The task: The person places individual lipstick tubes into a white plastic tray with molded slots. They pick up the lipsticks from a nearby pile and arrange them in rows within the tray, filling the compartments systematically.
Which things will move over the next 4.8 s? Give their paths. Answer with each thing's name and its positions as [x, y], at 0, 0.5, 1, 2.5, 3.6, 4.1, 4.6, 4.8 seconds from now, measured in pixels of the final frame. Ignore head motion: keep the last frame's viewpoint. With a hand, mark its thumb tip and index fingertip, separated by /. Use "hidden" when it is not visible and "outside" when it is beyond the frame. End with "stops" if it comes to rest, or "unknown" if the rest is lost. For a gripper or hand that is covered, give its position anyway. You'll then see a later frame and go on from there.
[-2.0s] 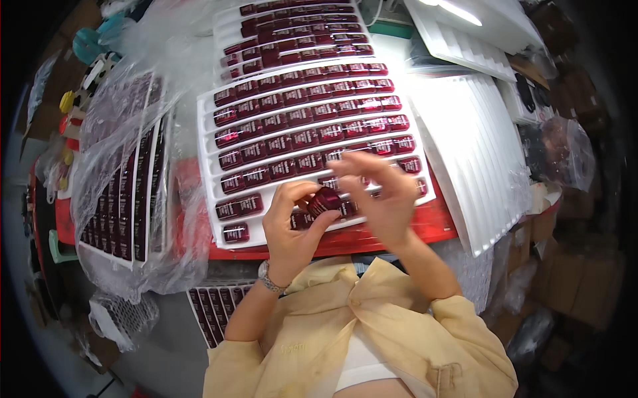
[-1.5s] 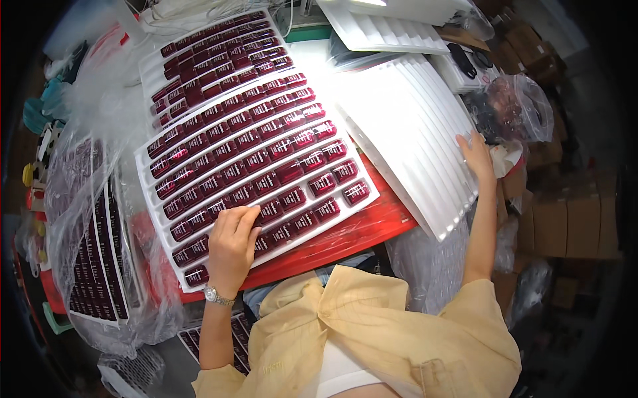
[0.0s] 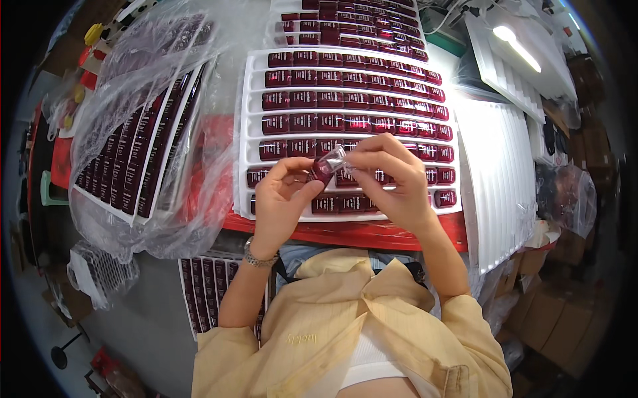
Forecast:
maroon lipstick tube: [258, 177] [258, 177] [292, 187] [284, 178] hidden hidden hidden hidden
maroon lipstick tube: [254, 204] [254, 204] [254, 204] [286, 215] [316, 203] stops
maroon lipstick tube: hidden hidden hidden hidden [422, 200] [432, 217] [437, 200] [437, 200]
small clear plastic cap: [336, 158] [332, 175] hidden hidden hidden hidden hidden hidden
small clear plastic cap: hidden [370, 150] [317, 183] hidden hidden hidden hidden hidden
small clear plastic cap: hidden hidden hidden hidden hidden hidden [530, 204] [496, 181]
left hand: [327, 186]/[317, 163] [322, 188]/[322, 165] [283, 200]/[278, 176] [283, 227]/[274, 202] [396, 213]/[403, 191] [411, 223]/[419, 204] [391, 211]/[395, 192] [403, 213]/[407, 193]
right hand: [353, 170]/[347, 158] [379, 147]/[376, 140] [321, 189]/[320, 169] [320, 222]/[316, 199] [532, 199]/[533, 198] [435, 214]/[445, 199] [526, 201]/[531, 197] [500, 182]/[499, 172]

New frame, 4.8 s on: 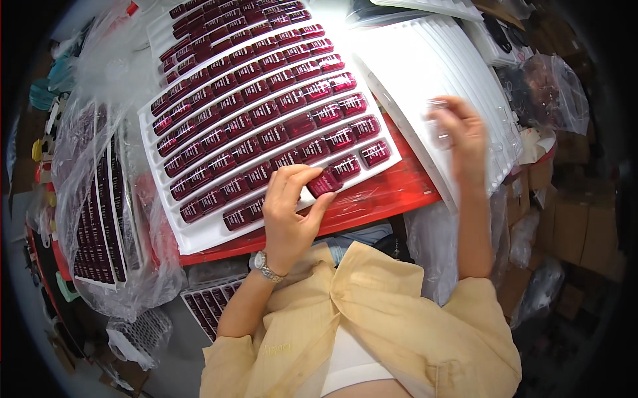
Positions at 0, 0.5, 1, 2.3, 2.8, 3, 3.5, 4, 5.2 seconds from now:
maroon lipstick tube: [322, 182] [308, 171] [313, 182] [328, 176] hidden hidden hidden hidden hidden
maroon lipstick tube: hidden hidden hidden hidden [289, 199] [288, 203] [275, 200] stops
maroon lipstick tube: hidden hidden hidden hidden hidden hidden [92, 252] [103, 243] [103, 256]
small clear plastic cap: [438, 107] [315, 150] hidden hidden hidden hidden hidden hidden hidden
left hand: [328, 191]/[319, 170] [319, 183]/[299, 162] [318, 195]/[310, 174] [299, 207]/[288, 180] [291, 217]/[270, 195] [290, 218]/[268, 197] [193, 218]/[173, 206] [111, 229]/[99, 236] [142, 233]/[129, 219]
right hand: [443, 107]/[438, 96] [324, 161]/[319, 147] [386, 138]/[381, 112] [492, 138]/[498, 128] [320, 161]/[316, 161] [303, 187]/[297, 158] [496, 162]/[502, 153] [520, 148]/[517, 142] [415, 121]/[406, 131]

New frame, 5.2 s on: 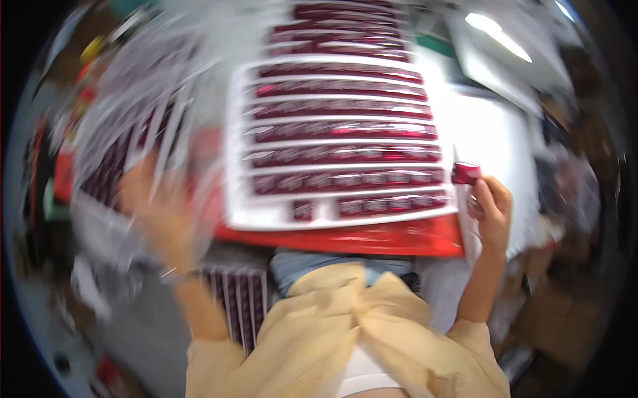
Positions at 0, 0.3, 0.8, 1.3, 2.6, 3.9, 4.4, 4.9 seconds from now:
maroon lipstick tube: [302, 210] [302, 210] [302, 210] [302, 210] [302, 210] [260, 216] [280, 217] [280, 217]
maroon lipstick tube: [466, 173] [572, 182] hidden hidden hidden hidden hidden hidden
maroon lipstick tube: [119, 199] [117, 202] [209, 186] [295, 201] [347, 264] [315, 213] stops
left hand: [183, 193]/[173, 173] [122, 193]/[113, 185] [206, 181]/[212, 162] [301, 211]/[292, 184] [344, 275]/[345, 249] [265, 221]/[257, 200] [176, 191]/[153, 180] [137, 212]/[127, 210]
right hand: [475, 180]/[466, 185] [579, 190]/[573, 192] [547, 147]/[542, 160] [294, 194]/[297, 165] [330, 270]/[340, 206] [548, 208]/[543, 211] [545, 185]/[538, 184] [348, 194]/[358, 200]

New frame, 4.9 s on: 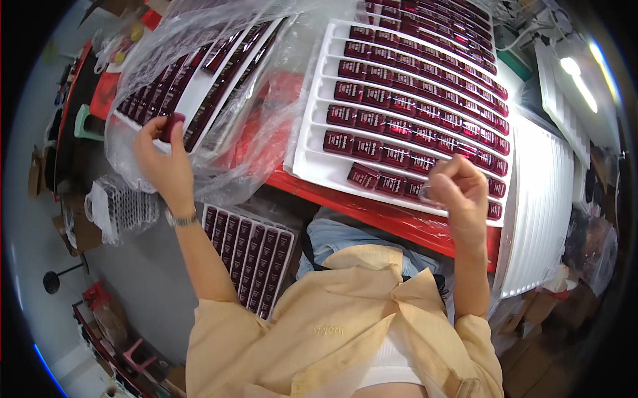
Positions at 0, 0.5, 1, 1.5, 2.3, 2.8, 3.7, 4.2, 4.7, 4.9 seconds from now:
white slotted tray of lipsticks: [189, 68] [189, 68] [189, 68] [189, 68] [189, 68] [189, 68] [193, 55] [185, 55] [257, 22] [405, 76]
large clear plastic bag: [204, 95] [204, 95] [204, 95] [198, 60] outside outside [174, 153] stops
maroon lipstick tube: [171, 126] [360, 208] [328, 168] [354, 173] [354, 173] [354, 173] hidden hidden hidden hidden
left hand: [191, 126]/[180, 121] [352, 209]/[348, 188] [320, 172]/[317, 158] [153, 83]/[138, 73] [187, 2]/[180, 10] [162, 26]/[167, 32] [136, 104]/[143, 107] [128, 87]/[121, 94] [152, 1]/outside outside
right hand: [434, 177]/[441, 187] [361, 186]/[374, 186] [365, 186]/[376, 175] [276, 17]/outside outside outside outside outside [492, 10]/[485, 11] [559, 164]/[552, 166]

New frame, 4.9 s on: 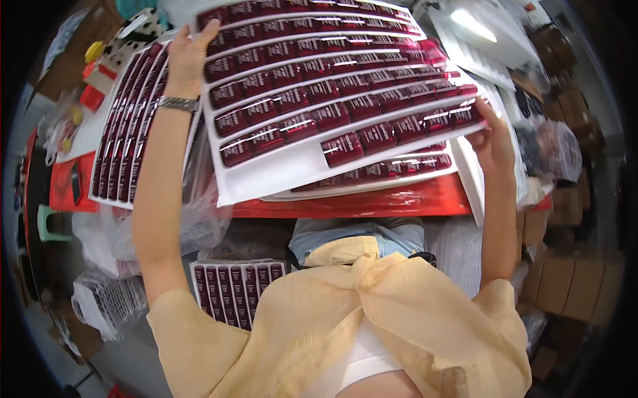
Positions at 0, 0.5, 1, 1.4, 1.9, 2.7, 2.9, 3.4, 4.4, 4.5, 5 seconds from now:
white slotted tray of lipsticks: [329, 85] [358, 119] [360, 118] [358, 119] [365, 120] stops
maroon lipstick tube: hidden [451, 164] [444, 162] [436, 172] [441, 169] [425, 94] [428, 91] [437, 104] [450, 128] [457, 140] [413, 131]
maroon lipstick tube: hidden [436, 98] [428, 87] [423, 94] [434, 94] [441, 91] [442, 90] [462, 119] [473, 123] [483, 128] [431, 119]
left hand: [213, 24]/[210, 22] [260, 52]/[256, 53] [247, 60]/[244, 60] [242, 63]/[235, 66] [439, 179]/[443, 161] [425, 100]/[422, 84] [435, 100]/[433, 86] [456, 115]/[447, 103] [460, 136]/[464, 114] [466, 145]/[470, 121] [431, 135]/[429, 118]
right hand: [474, 96]/[470, 100] [448, 156]/[449, 157] [442, 157]/[442, 156] [442, 169]/[443, 163] [485, 171]/[481, 172] [511, 167]/[517, 159] [512, 155]/[514, 147] [492, 152]/[495, 136] [493, 122]/[501, 116] [484, 127]/[497, 125] [467, 146]/[472, 132]

